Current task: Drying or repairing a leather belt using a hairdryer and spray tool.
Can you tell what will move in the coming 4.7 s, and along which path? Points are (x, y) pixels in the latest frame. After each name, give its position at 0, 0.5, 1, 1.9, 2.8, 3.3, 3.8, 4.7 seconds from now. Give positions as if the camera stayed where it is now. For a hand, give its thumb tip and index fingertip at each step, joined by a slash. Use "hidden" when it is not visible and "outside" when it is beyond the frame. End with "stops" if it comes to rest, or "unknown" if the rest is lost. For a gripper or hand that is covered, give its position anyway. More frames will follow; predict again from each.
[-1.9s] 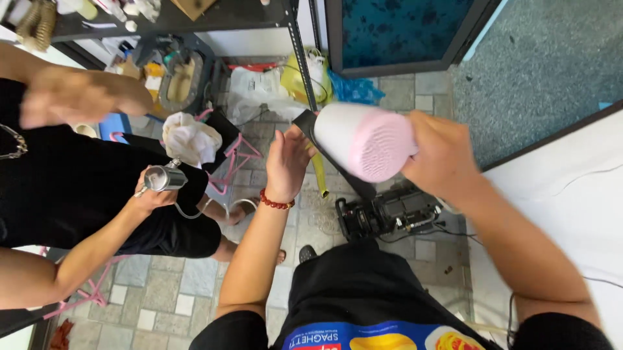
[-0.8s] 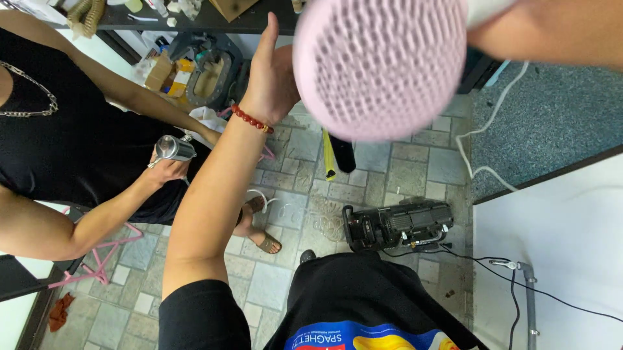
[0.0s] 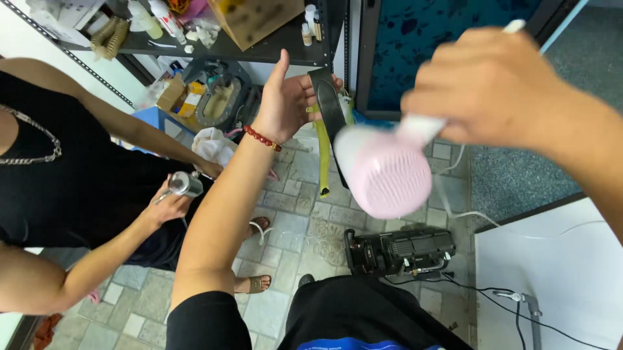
pink and white hairdryer: (386, 168) (392, 151) (391, 119) (386, 123) (376, 213) (375, 221) (375, 212) (373, 187)
black leather belt with yellow underside: (323, 89) (318, 81) (318, 80) (317, 82) (289, 57) (289, 55) (281, 53) (298, 65)
left hand: (280, 51)/(334, 78) (273, 48)/(326, 71) (294, 79)/(322, 68) (307, 89)/(325, 69) (250, 46)/(300, 37) (241, 31)/(293, 26) (220, 24)/(283, 30) (248, 41)/(308, 44)
right hand: (423, 118)/(422, 110) (416, 118)/(438, 110) (422, 97)/(436, 87) (418, 100)/(431, 92) (398, 171)/(413, 166) (395, 179)/(405, 182) (393, 168)/(405, 173) (392, 135)/(410, 136)

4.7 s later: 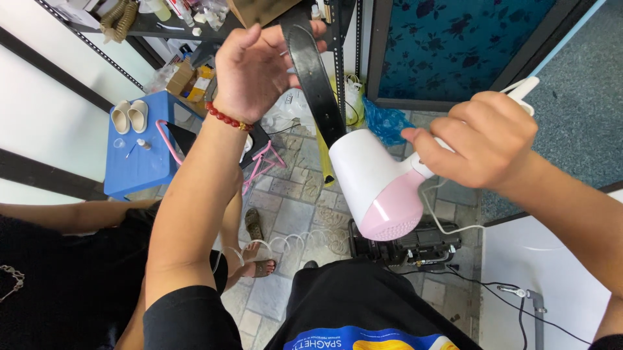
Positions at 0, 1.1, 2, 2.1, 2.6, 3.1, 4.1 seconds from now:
pink and white hairdryer: (380, 186) (425, 110) (395, 37) (389, 42) (377, 30) (353, 44) (334, 47)
black leather belt with yellow underside: (304, 51) (307, 56) (321, 102) (321, 106) (326, 117) (322, 116) (324, 120)
left hand: (249, 23)/(315, 27) (259, 32)/(319, 37) (291, 87)/(325, 88) (297, 96)/(328, 90) (313, 114)/(335, 102) (306, 107)/(326, 100) (295, 95)/(310, 89)
right hand: (402, 131)/(422, 133) (444, 92)/(466, 68) (442, 34)/(437, 1) (443, 29)/outside (426, 40)/outside (422, 41)/(412, 1) (392, 84)/(385, 45)

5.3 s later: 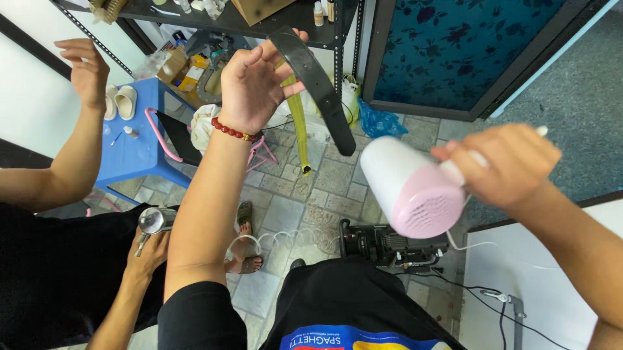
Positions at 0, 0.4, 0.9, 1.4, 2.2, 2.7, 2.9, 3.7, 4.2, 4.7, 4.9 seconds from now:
pink and white hairdryer: (415, 188) (410, 179) (401, 196) (404, 171) (394, 32) (335, 25) (330, 51) (369, 103) (394, 206) (387, 210) (383, 204)
black leather belt with yellow underside: (299, 56) (303, 57) (290, 67) (297, 65) (309, 82) (309, 96) (309, 119) (301, 85) (304, 43) (306, 32) (307, 33)
left hand: (255, 47)/(296, 34) (251, 56)/(291, 47) (233, 60)/(285, 43) (244, 59)/(295, 44) (259, 73)/(308, 62) (273, 73)/(321, 85) (270, 69)/(317, 77) (246, 33)/(314, 63) outside/(314, 12) outside/(306, 6) outside
right hand: (432, 163)/(451, 150) (426, 146)/(447, 139) (413, 171)/(432, 169) (415, 142)/(435, 141) (451, 33)/(455, 18) (389, 60)/(396, 18) (392, 62)/(390, 30) (403, 65)/(415, 38) (420, 158)/(424, 158) (417, 165)/(416, 171) (411, 162)/(413, 168)

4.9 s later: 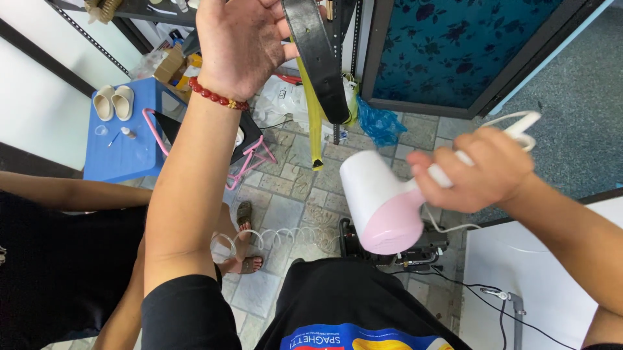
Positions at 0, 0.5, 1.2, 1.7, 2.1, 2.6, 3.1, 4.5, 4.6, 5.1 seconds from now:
pink and white hairdryer: (384, 201) (384, 203) (381, 202) (379, 192) (383, 179) (376, 199) (407, 86) (391, 87) (396, 98) (393, 190)
black leather belt with yellow underside: (309, 29) (308, 29) (314, 30) (314, 29) (316, 33) (314, 31) (329, 63) (329, 61) (331, 52) (315, 25)
left hand: outside outside outside outside outside/(322, 6) outside/(325, 5) (274, 24)/(340, 45) (275, 31)/(339, 47) (272, 21)/(344, 38) outside/(320, 8)
right hand: (412, 159)/(414, 165) (415, 155)/(414, 163) (411, 160)/(408, 169) (410, 153)/(407, 163) (421, 129)/(421, 139) (406, 154)/(401, 166) (446, 66)/(459, 45) (450, 56)/(454, 37) (438, 64)/(451, 45) (425, 145)/(424, 148)

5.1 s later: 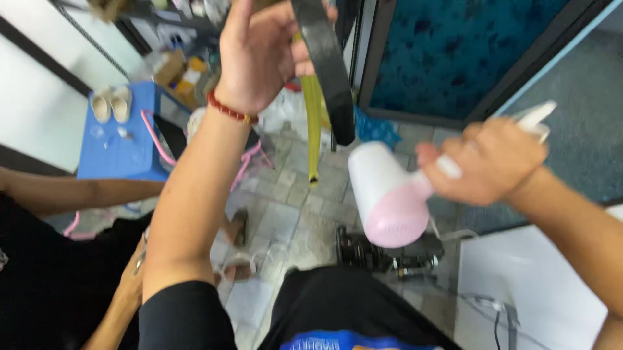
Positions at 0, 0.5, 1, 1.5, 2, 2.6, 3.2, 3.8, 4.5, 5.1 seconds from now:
pink and white hairdryer: (391, 194) (392, 208) (374, 197) (367, 188) (376, 185) (391, 79) (351, 83) (369, 99) (382, 119) (412, 74)
black leather belt with yellow underside: (317, 34) (297, 33) (293, 39) (296, 42) (300, 50) (306, 79) (342, 144) (353, 159) (339, 125) (327, 63)
left hand: outside/(322, 18) outside/(297, 9) (214, 2)/(290, 10) (216, 2)/(296, 19) (230, 19)/(304, 30) (252, 52)/(315, 67) (287, 87)/(340, 107) (312, 109)/(351, 122) (324, 130)/(336, 129) (314, 61)/(337, 52)
right hand: (423, 151)/(422, 154) (415, 166)/(428, 168) (393, 164)/(404, 164) (385, 156)/(397, 158) (394, 150)/(408, 149) (431, 58)/(427, 34) (397, 69)/(398, 51) (413, 88)/(409, 71) (417, 111)/(419, 92) (450, 76)/(469, 59)

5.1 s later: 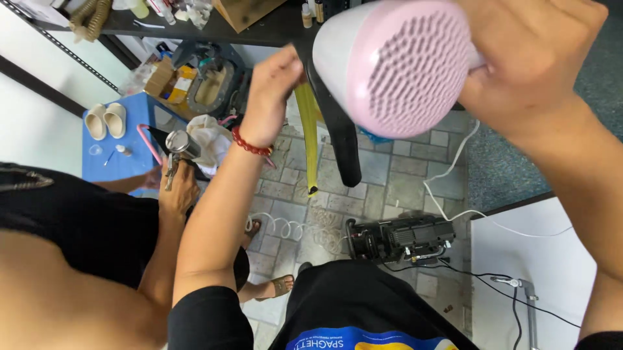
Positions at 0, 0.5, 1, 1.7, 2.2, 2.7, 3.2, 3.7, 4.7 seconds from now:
pink and white hairdryer: (396, 68) (386, 176) (374, 174) (365, 183) (395, 48) (471, 137) (450, 188) (487, 271) (520, 299)
black leather belt with yellow underside: (310, 63) (299, 36) (297, 34) (292, 32) (326, 87) (324, 137) (318, 155) (259, 132) (297, 137)
left hand: (296, 63)/(319, 51) outside/(273, 7) unknown
right hand: (435, 67)/(453, 47) (424, 121)/(428, 121) (410, 128)/(407, 132) (395, 144)/(393, 148) (432, 54)/(439, 31) (457, 169)/(470, 145) (436, 221)/(456, 200) (475, 284)/(480, 283) (509, 309)/(522, 311)

